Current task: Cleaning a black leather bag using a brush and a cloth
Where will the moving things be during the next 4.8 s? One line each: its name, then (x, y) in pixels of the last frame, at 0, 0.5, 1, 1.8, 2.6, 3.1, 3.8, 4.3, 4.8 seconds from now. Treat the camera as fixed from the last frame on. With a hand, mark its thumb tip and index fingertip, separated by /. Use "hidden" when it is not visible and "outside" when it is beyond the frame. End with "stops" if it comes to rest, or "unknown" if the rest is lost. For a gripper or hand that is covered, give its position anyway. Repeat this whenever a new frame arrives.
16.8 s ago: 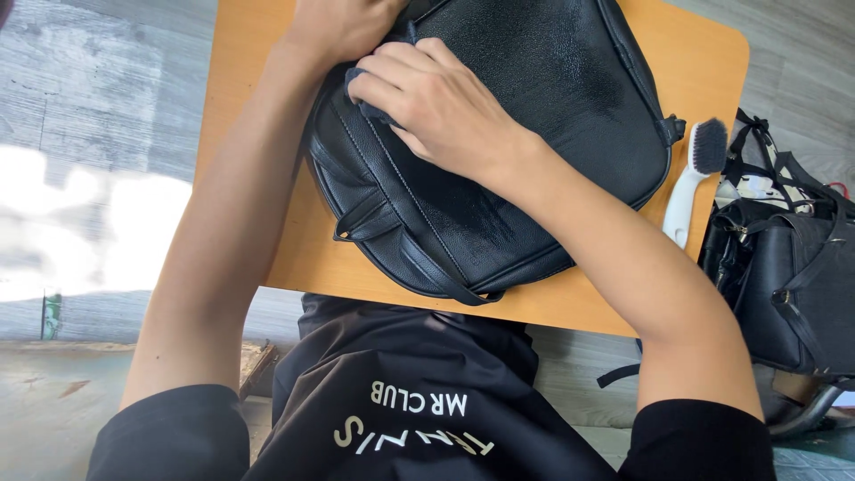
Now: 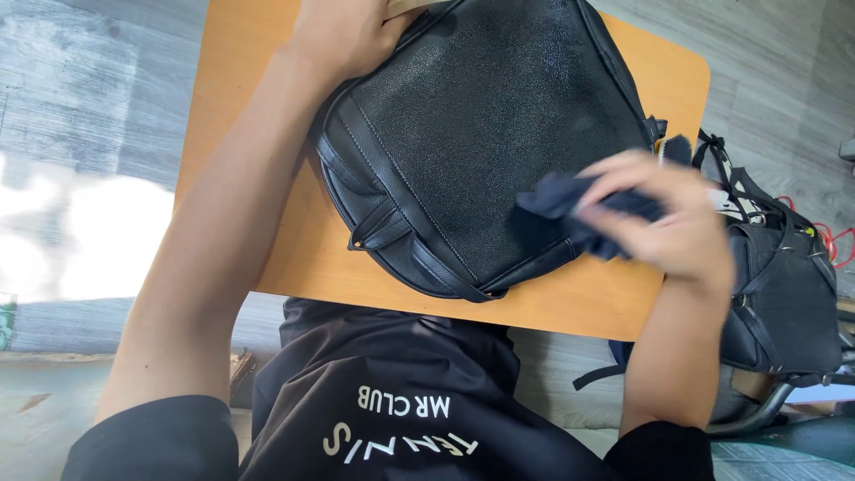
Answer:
dark cloth: (588, 214) (685, 77) (685, 84) stops
wooden-handled brush: hidden hidden (472, 16) (492, 141) (491, 140) (488, 137) (487, 134) (486, 134) (486, 141)
right hand: (585, 209)/(593, 203) (676, 68)/(690, 41) (583, 140)/(616, 96) (515, 155)/(511, 134) (512, 153)/(509, 135) (512, 151)/(508, 129) (512, 148)/(508, 126) (512, 147)/(508, 125) (505, 153)/(496, 128)

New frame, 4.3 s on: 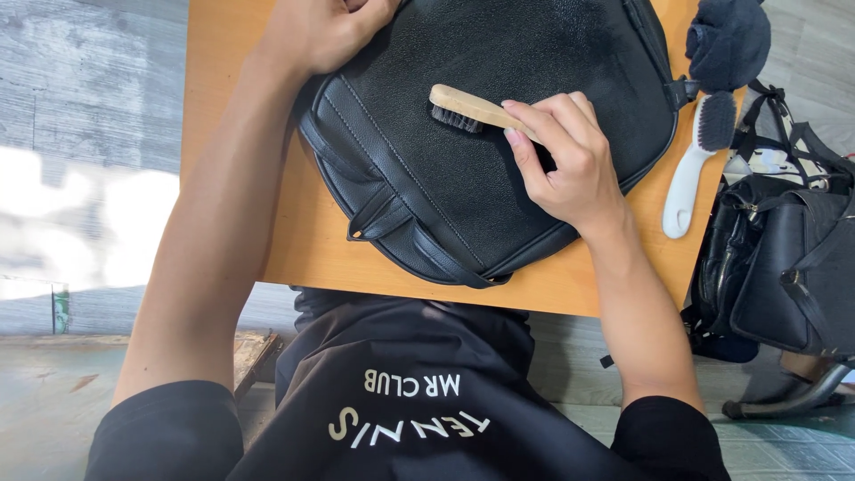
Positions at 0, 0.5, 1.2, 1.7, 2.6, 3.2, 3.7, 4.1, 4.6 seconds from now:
wooden-handled brush: (484, 114) (485, 121) (484, 123) (486, 121) (487, 112) (488, 99) (508, 74) (498, 94) (509, 97)
left hand: outside/(345, 13) outside/(346, 11) outside/(349, 9) outside/(349, 9) outside/(347, 10) outside outside/(347, 0) outside outside/(358, 18)
right hand: (513, 127)/(507, 103) (506, 133)/(496, 105) (505, 137)/(493, 106) (509, 136)/(493, 106) (511, 130)/(499, 99) (510, 115)/(501, 90) (532, 96)/(519, 74) (519, 118)/(509, 91) (529, 120)/(520, 93)

